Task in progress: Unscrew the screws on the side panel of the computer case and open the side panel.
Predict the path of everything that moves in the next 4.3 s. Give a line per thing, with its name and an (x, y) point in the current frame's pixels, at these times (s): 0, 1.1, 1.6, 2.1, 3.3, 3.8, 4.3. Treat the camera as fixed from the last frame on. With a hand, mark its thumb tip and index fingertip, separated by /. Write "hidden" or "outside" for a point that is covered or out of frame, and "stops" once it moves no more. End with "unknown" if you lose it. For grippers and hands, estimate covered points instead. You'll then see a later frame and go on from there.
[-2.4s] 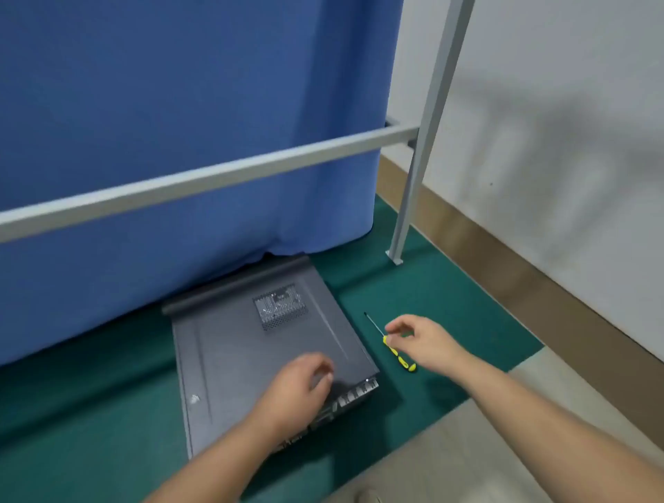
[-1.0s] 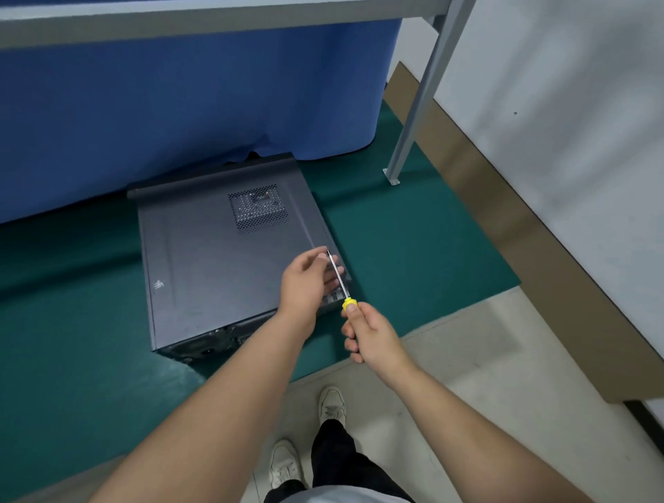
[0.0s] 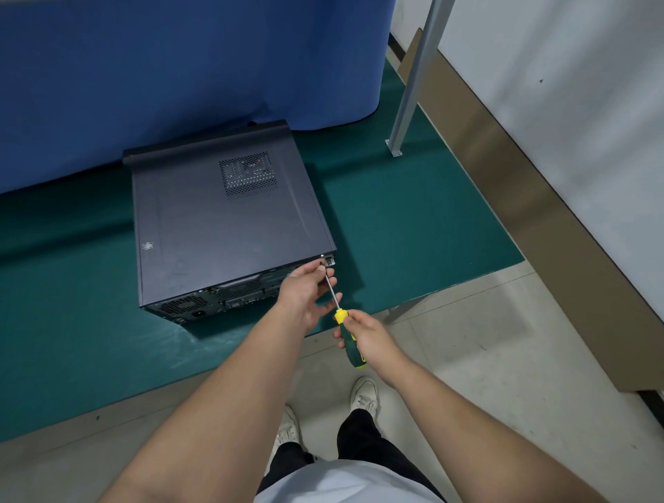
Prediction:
left hand: (323, 273)/(325, 265) (325, 267)/(326, 264) (340, 283)/(330, 283) (331, 284)/(334, 281) (333, 286)/(335, 286) (338, 285)/(335, 288) (326, 260)/(329, 264)
right hand: (346, 318)/(335, 321) (340, 309)/(341, 314) (335, 311)/(347, 314) (339, 319)/(331, 324) stops

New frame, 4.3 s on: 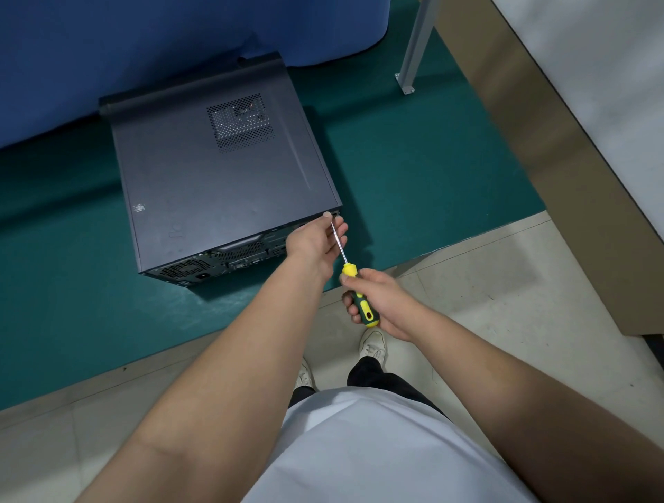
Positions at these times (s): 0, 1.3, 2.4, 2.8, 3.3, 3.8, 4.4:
yellow and green screwdriver: (351, 274) (351, 269) (345, 114) (380, 83) (370, 75) (366, 61) (242, 224)
small silver screw: (331, 216) (321, 207) hidden hidden hidden hidden (357, 88)
left hand: (331, 218)/(335, 221) (311, 207)/(314, 209) (308, 141)/(304, 142) (312, 103)/(311, 114) (307, 102)/(308, 114) (309, 96)/(313, 105) (208, 181)/(212, 174)
right hand: (343, 279)/(340, 287) (344, 275)/(343, 283) (330, 125)/(331, 128) (376, 93)/(374, 99) (374, 79)/(370, 86) (354, 68)/(360, 79) (234, 230)/(236, 241)

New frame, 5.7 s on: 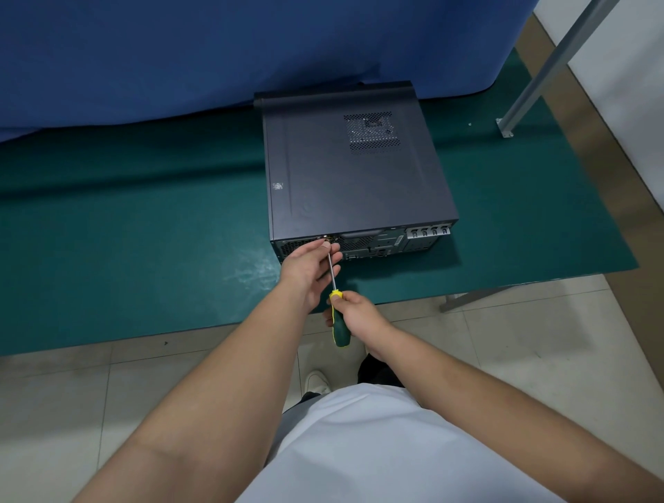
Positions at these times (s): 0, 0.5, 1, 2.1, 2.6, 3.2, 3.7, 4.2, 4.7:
left hand: (328, 248)/(327, 243) (327, 247)/(328, 243) (339, 259)/(330, 258) (339, 269)/(332, 269) (344, 270)/(330, 273) (329, 250)/(332, 253) (330, 241)/(332, 245) stops
right hand: (333, 297)/(327, 304) (333, 296)/(328, 303) (320, 293)/(338, 306) (318, 301)/(324, 304) (319, 308)/(319, 307) (320, 308)/(321, 309) (326, 297)/(328, 304) (324, 301)/(327, 306) (327, 306)/(329, 309)

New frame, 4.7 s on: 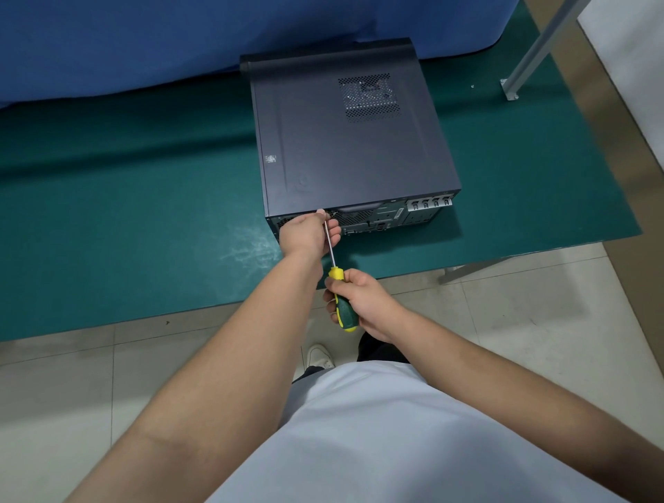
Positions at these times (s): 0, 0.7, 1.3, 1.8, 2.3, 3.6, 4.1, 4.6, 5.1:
yellow and green screwdriver: (337, 276) (369, 204) (422, 134) (498, 84) (482, 77) (484, 68) (422, 98) (422, 98) (427, 105)
small silver screw: (323, 214) (337, 212) (388, 165) hidden hidden hidden (476, 82) stops
left hand: (323, 217)/(329, 218) (333, 210)/(327, 212) (402, 155)/(391, 151) (434, 77)/(429, 69) (422, 63)/(423, 72) (421, 63)/(422, 74) (421, 62)/(422, 73) (421, 62)/(420, 73) (403, 101)/(403, 88)
right hand: (326, 283)/(329, 285) (343, 214)/(346, 214) (398, 150)/(402, 150) (487, 95)/(487, 94) (481, 81)/(479, 87) (474, 70)/(478, 80) (423, 98)/(429, 104) (418, 105)/(428, 105) (436, 98)/(435, 95)

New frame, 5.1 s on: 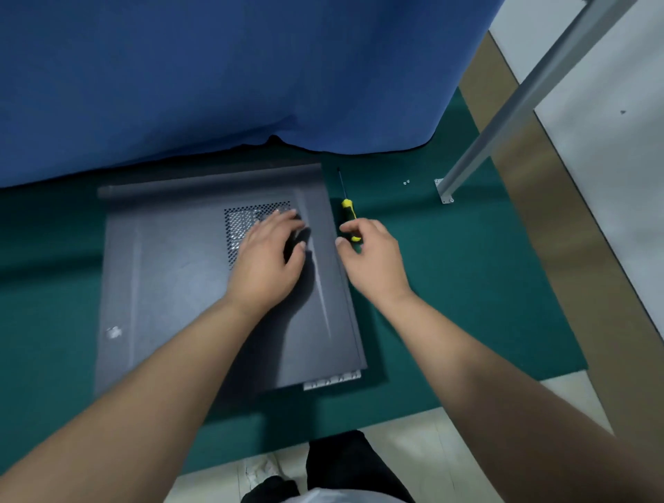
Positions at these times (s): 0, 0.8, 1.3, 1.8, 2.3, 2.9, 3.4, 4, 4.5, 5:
gray vented side panel: (223, 278) (223, 278) (236, 277) (234, 282) (229, 277) (219, 284) (166, 405) (324, 293) (437, 275) (459, 302)
left hand: (299, 245)/(302, 224) (238, 405)/(212, 323) (232, 405)/(210, 329) (234, 407)/(208, 328) (208, 402)/(197, 318) (237, 423)/(244, 317) (171, 461)/(171, 356) (219, 280)/(271, 229) (399, 252)/(415, 217) (395, 298)/(399, 287)
right hand: (341, 240)/(342, 232) (249, 400)/(234, 318) (260, 393)/(242, 319) (254, 397)/(235, 322) (319, 305)/(340, 273) (316, 336)/(302, 294) outside (314, 397)/(316, 319) (498, 316)/(498, 320) (535, 321)/(533, 312)

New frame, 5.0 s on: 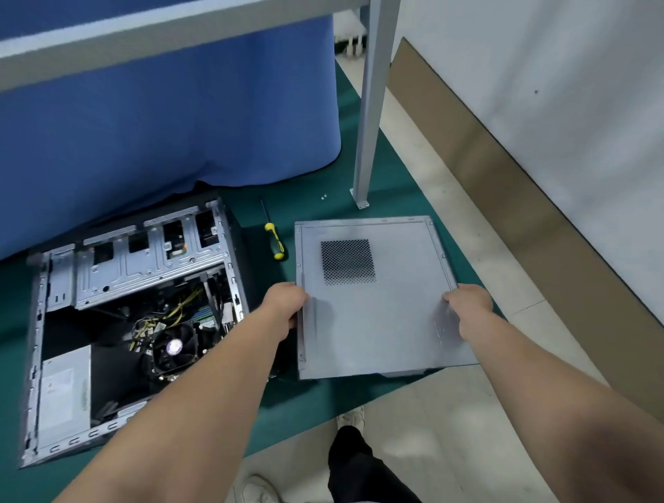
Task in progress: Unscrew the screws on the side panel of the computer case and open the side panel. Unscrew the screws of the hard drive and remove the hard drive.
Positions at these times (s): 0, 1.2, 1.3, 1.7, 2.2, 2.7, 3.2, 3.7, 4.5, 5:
yellow and green screwdriver: (271, 230) (271, 230) (271, 230) (271, 230) (271, 230) (271, 230) (271, 230) (270, 230) (255, 205) (170, 255)
gray vented side panel: (378, 296) (367, 285) stops
left hand: (304, 303)/(311, 292) (315, 333)/(339, 297) (313, 335)/(338, 299) (309, 302)/(323, 288) (106, 303)/(155, 254) (98, 305)/(161, 256) (145, 317)/(163, 267) (156, 252)/(150, 226) (154, 253)/(149, 228) (129, 282)/(146, 266)
right hand: (448, 299)/(451, 291) (384, 326)/(391, 278) (384, 328)/(391, 279) (382, 316)/(392, 284) (234, 295)/(246, 253) (244, 302)/(245, 265) (240, 312)/(247, 274) (269, 248)/(271, 237) (248, 225)/(250, 217) (173, 243)/(161, 226)

